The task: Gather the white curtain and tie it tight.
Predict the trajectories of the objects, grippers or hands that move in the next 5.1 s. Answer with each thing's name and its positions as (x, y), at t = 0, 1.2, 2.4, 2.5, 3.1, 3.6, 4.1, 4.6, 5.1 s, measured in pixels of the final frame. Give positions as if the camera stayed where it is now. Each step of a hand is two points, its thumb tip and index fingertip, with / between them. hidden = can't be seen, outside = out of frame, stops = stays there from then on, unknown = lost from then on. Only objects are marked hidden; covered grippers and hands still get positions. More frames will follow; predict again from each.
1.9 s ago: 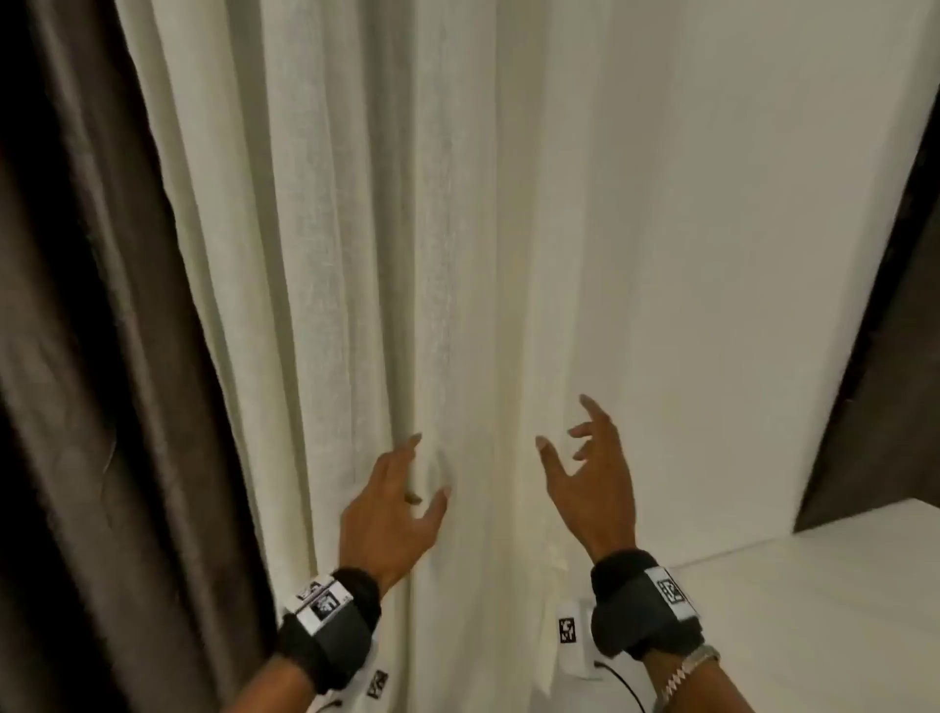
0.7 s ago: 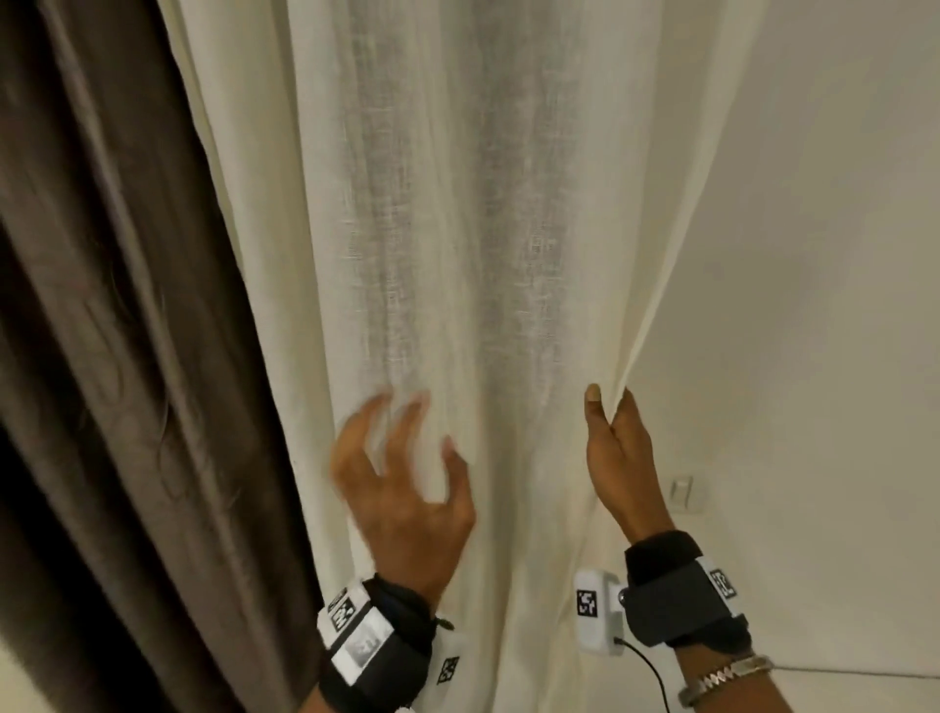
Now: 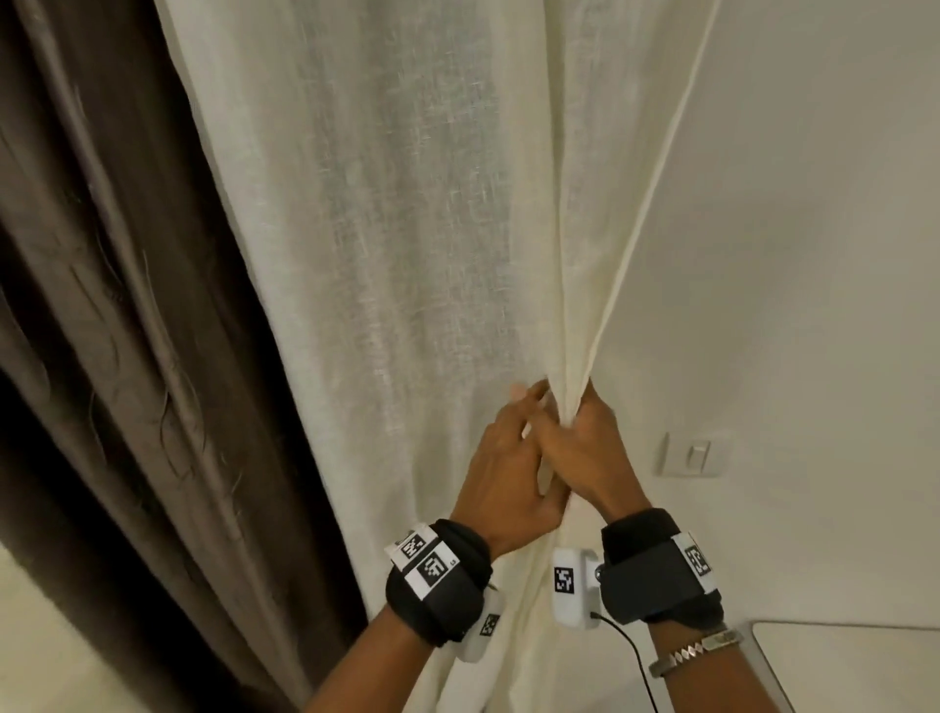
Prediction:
white sheer curtain: (455, 294) (488, 291) (485, 385) (487, 382) (487, 392) (485, 394) (485, 397) stops
left hand: (570, 468)/(568, 394) (400, 396)/(323, 356) (501, 463)/(493, 456) (503, 472)/(495, 464) (499, 483)/(492, 472) (501, 480)/(489, 474) (532, 551)/(512, 525) (518, 524)/(509, 507) (519, 515)/(500, 491)
right hand: (521, 383)/(536, 369) (622, 341)/(615, 325) (496, 619)/(497, 580) (494, 622)/(499, 596) (508, 585)/(520, 567) (532, 591)/(545, 586) (561, 528)/(579, 514) (518, 553)/(505, 528) (493, 570)/(502, 529)

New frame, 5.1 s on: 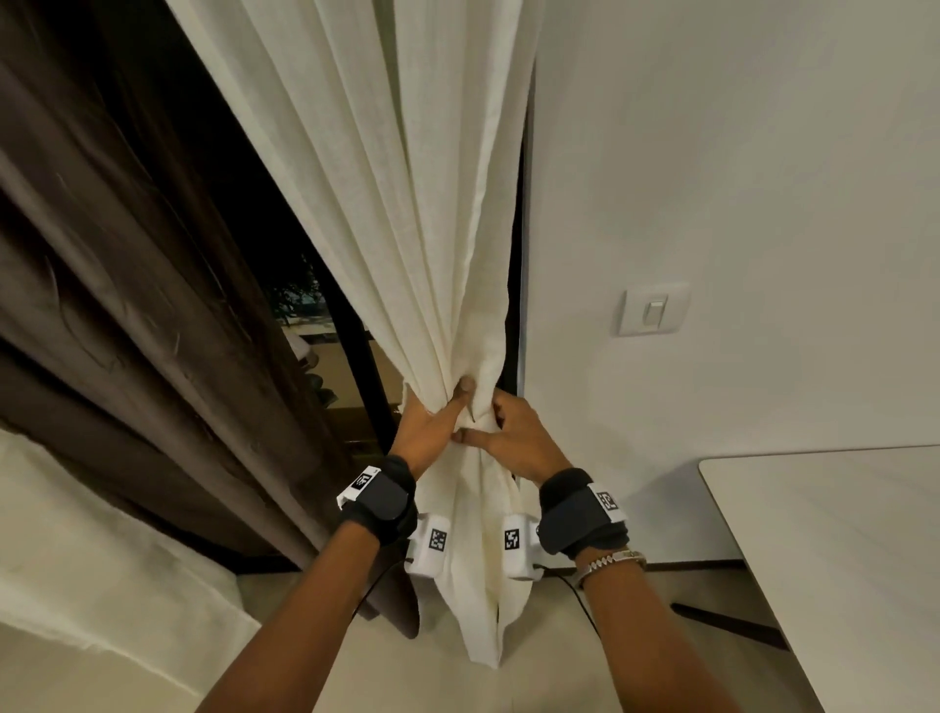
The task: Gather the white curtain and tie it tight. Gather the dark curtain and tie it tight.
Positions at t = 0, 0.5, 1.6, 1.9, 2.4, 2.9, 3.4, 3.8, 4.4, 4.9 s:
white sheer curtain: (426, 272) (455, 263) (443, 249) (439, 254) (435, 253) (440, 254) (438, 253) (407, 255) (384, 174) (384, 174)
dark brown curtain: (132, 323) (132, 323) (132, 323) (132, 323) (132, 323) (132, 323) (132, 323) (132, 323) (132, 323) outside
left hand: (471, 382)/(453, 363) (393, 357)/(391, 336) (510, 428)/(500, 433) (496, 419)/(487, 423) (489, 408)/(477, 412) (487, 409)/(489, 395) (420, 350)/(408, 381) (359, 296)/(350, 285) (256, 389)/(259, 385) (107, 353)/(42, 352)
right hand: (450, 435)/(458, 398) (497, 387)/(503, 384) (485, 405)/(497, 413) (484, 401)/(490, 408) (489, 426)/(501, 425) (479, 438)/(498, 434) (495, 413)/(489, 399) (482, 260)/(479, 266) (234, 356)/(255, 378) (244, 310)/(262, 291)

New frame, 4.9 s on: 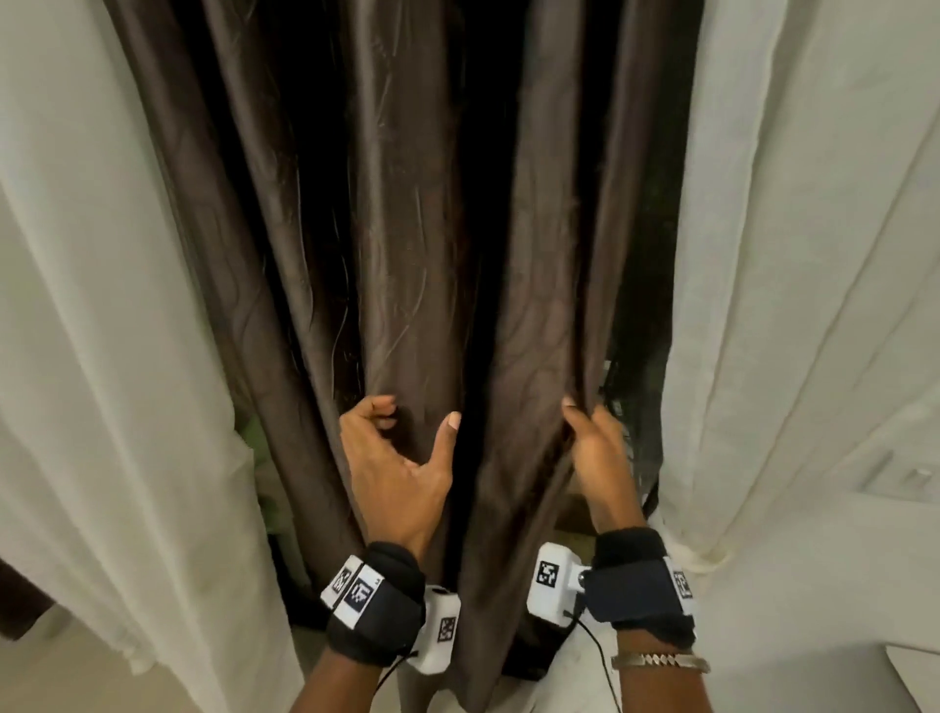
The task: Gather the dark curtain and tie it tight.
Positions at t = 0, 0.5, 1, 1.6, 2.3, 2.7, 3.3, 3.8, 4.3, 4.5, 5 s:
dark brown curtain: (419, 294) (352, 262) (330, 285) (314, 298) (354, 253) (332, 281) (345, 72) outside outside outside outside
left hand: (452, 419)/(396, 406) (431, 392)/(367, 366) (434, 417)/(424, 394) (434, 445)/(440, 420) (406, 429)/(410, 409) (383, 398)/(385, 354) (469, 274)/(369, 156) (406, 245)/(366, 157) (399, 245)/(379, 174) (404, 241)/(359, 151) (405, 231)/(396, 185)
right hand: (561, 399)/(563, 381) (484, 400)/(486, 386) (453, 357)/(465, 368) (392, 391)/(424, 386) (393, 372)/(415, 375) (366, 402)/(383, 370) (365, 415)/(391, 370) (466, 243)/(451, 203) (390, 202)/(377, 162) (390, 182)/(375, 158) (401, 152)/(394, 145)

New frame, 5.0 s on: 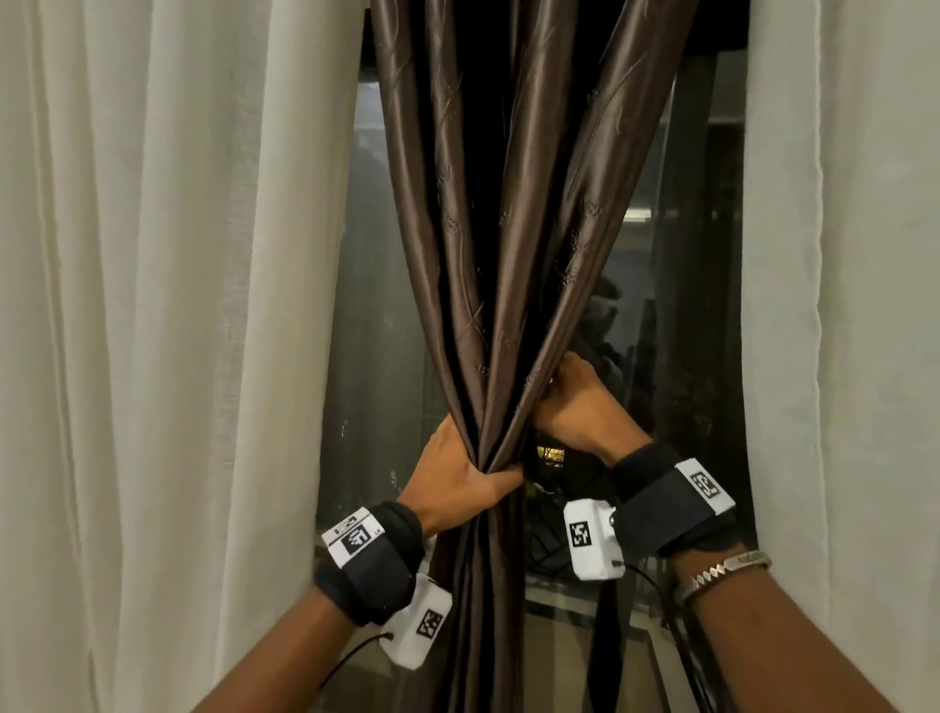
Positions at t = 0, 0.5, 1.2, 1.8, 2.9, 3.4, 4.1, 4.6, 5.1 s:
dark brown curtain: (499, 316) (482, 323) (495, 330) (495, 342) (504, 323) (509, 320) (509, 320) (509, 331) (498, 330)
left hand: (520, 467)/(512, 430) (497, 439)/(489, 395) (529, 441)/(509, 398) (532, 434)/(473, 404) (468, 411)/(468, 388) (500, 438)/(488, 420) (514, 395)/(506, 377) (500, 394)/(505, 382) (454, 364)/(453, 364)
right hand: (513, 403)/(512, 402) (538, 404)/(563, 405) (534, 410)/(510, 400) (532, 418)/(531, 412) (486, 385)/(505, 383) (494, 395)/(508, 396) (527, 389)/(527, 362) (511, 399)/(506, 367) (509, 401)/(513, 387)

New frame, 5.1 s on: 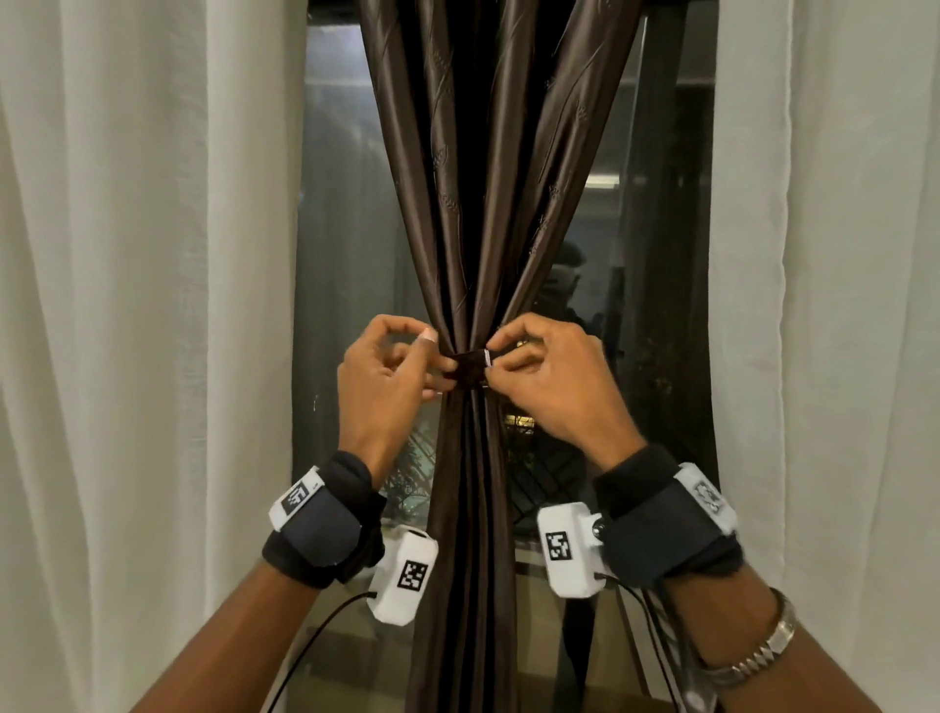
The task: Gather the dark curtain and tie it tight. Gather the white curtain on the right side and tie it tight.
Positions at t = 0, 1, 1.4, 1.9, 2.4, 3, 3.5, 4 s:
dark brown curtain: (474, 294) (279, 584) stops
white sheer curtain: (154, 353) (154, 353) (154, 353) (138, 422) (159, 422) (197, 411) (169, 398) (154, 380)
left hand: (430, 330)/(429, 331) (212, 401)/(224, 393) (114, 483)/(39, 469) (179, 523)/(186, 510) (121, 492)/(85, 461) (87, 485)/(52, 459) (171, 520)/(185, 495) (152, 485)/(194, 420)
right hand: (488, 367)/(491, 352) (301, 339)/(305, 351) (125, 489)/(275, 419) (180, 478)/(224, 475) (213, 473)/(246, 463) (261, 455)/(279, 453) (116, 466)/(171, 453) (144, 444)/(220, 459)

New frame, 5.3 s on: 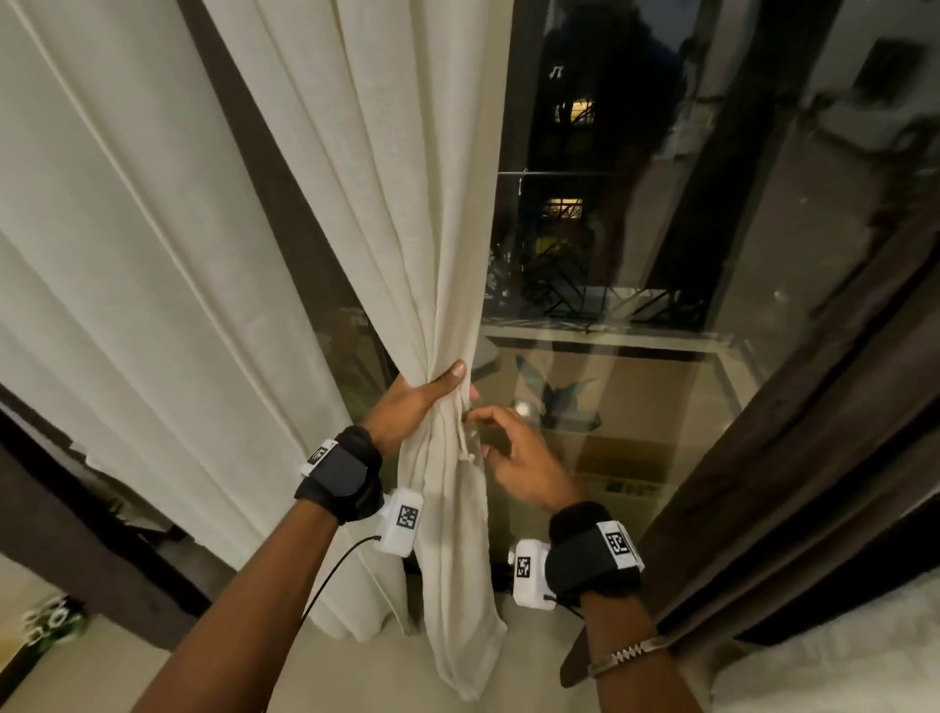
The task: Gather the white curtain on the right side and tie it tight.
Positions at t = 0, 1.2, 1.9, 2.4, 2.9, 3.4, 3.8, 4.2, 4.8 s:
white sheer curtain: (419, 279) (431, 295) (449, 293) (431, 302) (458, 285) (499, 268) (480, 260) (461, 262) (460, 261)
left hand: (461, 367)/(471, 387) (476, 390)/(482, 417) (500, 423)/(492, 408) (478, 395)/(453, 375) (481, 398)/(477, 381) (476, 433)/(503, 425) (539, 424)/(534, 412) (522, 386)/(498, 397) (504, 411)/(492, 405)
right hand: (477, 454)/(462, 428) (540, 421)/(553, 420) (506, 386)/(526, 389) (495, 404)/(494, 381) (478, 408)/(479, 391) (504, 373)/(526, 363) (471, 393)/(484, 372) (485, 425)/(498, 385) (518, 408)/(518, 387)

